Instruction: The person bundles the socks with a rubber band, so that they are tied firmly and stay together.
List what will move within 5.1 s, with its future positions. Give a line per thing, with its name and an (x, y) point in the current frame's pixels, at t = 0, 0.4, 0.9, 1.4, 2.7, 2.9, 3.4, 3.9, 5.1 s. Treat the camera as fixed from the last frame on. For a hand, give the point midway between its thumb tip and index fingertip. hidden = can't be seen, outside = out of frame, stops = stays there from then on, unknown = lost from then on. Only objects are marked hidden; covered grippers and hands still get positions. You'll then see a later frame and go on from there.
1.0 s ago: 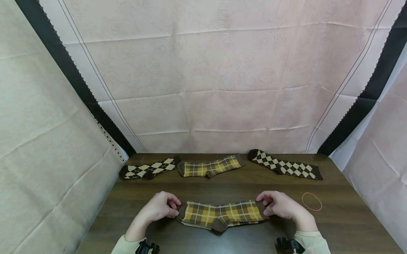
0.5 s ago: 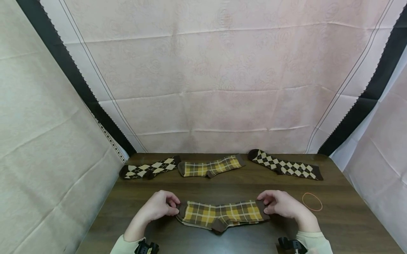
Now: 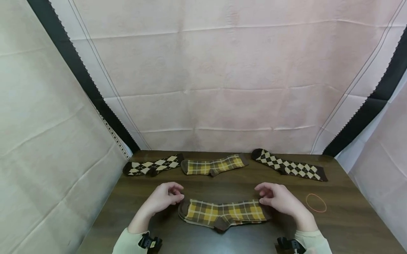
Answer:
yellow and brown plaid sock: (213, 167) (213, 167) (213, 167) (214, 167) (213, 176) (213, 176) (213, 177) (213, 179) (213, 181)
left hand: (182, 192) (181, 173) (182, 165) (184, 166) (180, 176) stops
right hand: (256, 196) (244, 187) (242, 168) (241, 167) (246, 172) (244, 174) stops

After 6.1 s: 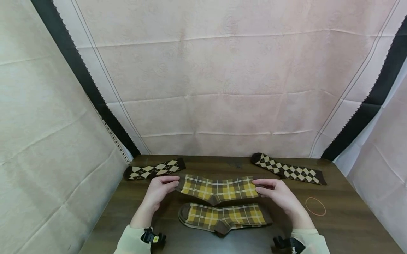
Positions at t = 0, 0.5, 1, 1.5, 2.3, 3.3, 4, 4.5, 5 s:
yellow and brown plaid sock: (216, 190) (220, 197) (222, 203) (224, 211) (224, 213) stops
left hand: (177, 181) (180, 185) (183, 190) (184, 198) (185, 204) (184, 207) stops
right hand: (252, 185) (258, 192) (262, 197) (262, 200) (262, 206) (263, 209) (264, 212) stops

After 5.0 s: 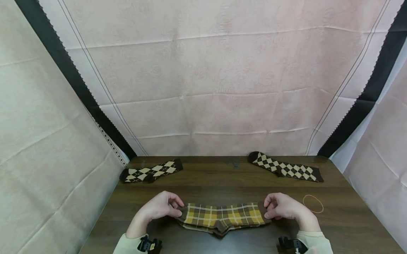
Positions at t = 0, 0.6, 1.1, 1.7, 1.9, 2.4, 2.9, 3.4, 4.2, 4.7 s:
brown and cream argyle sock: (282, 169) (282, 169) (282, 167) (277, 170) (268, 172) (248, 180) (235, 186) (230, 189) stops
left hand: (180, 211) (179, 198) (180, 197) (182, 197) (183, 197) (192, 187) (195, 184) (196, 188) stops
right hand: (265, 211) (265, 172) (271, 164) (264, 171) (258, 174) (240, 182) (228, 188) (223, 190) (247, 174) (256, 177)

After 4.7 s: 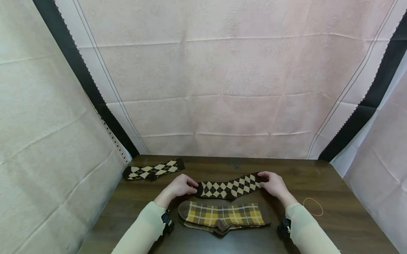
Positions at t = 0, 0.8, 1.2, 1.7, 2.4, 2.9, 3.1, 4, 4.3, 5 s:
brown and cream argyle sock: (230, 190) (229, 190) (229, 190) (230, 191) (229, 191) (230, 191) (229, 191) (226, 183) (227, 187) (226, 197)
left hand: (196, 189) (196, 190) (196, 190) (196, 190) (196, 190) (196, 190) (196, 190) (189, 178) (189, 179) (189, 188)
right hand: (257, 179) (258, 183) (258, 182) (259, 185) (258, 183) (258, 184) (258, 184) (261, 175) (262, 179) (263, 186)

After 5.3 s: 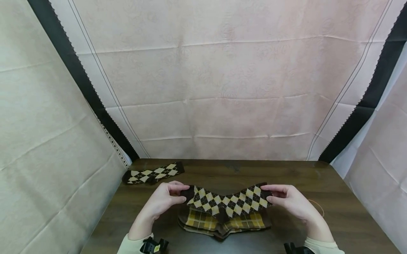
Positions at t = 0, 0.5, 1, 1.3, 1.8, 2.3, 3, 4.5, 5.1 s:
brown and cream argyle sock: (225, 205) (224, 210) (223, 214) stops
left hand: (187, 193) (186, 197) (187, 200) (187, 201) (187, 204) (187, 205) (186, 207) (183, 207) (171, 173)
right hand: (262, 192) (262, 196) (259, 200) (259, 201) (259, 207) (260, 210) (262, 212) (262, 211) (259, 199)

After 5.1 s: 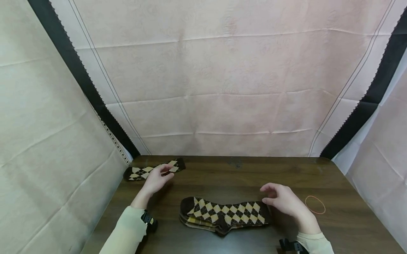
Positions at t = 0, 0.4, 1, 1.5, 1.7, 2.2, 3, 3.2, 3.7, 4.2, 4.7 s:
brown and cream argyle sock: (153, 170) (154, 170) (165, 172) (190, 179) (196, 180) (199, 181) (204, 184) (204, 184) (205, 185) stops
left hand: (171, 170) (172, 167) (179, 173) (201, 179) (206, 179) (208, 180) (214, 183) (214, 184) (212, 181) (182, 167) (182, 173)
right hand: (260, 196) (255, 188) (250, 185) (239, 185) (237, 185) (238, 185) (232, 182) (230, 181) (229, 185) (233, 185) (236, 184)

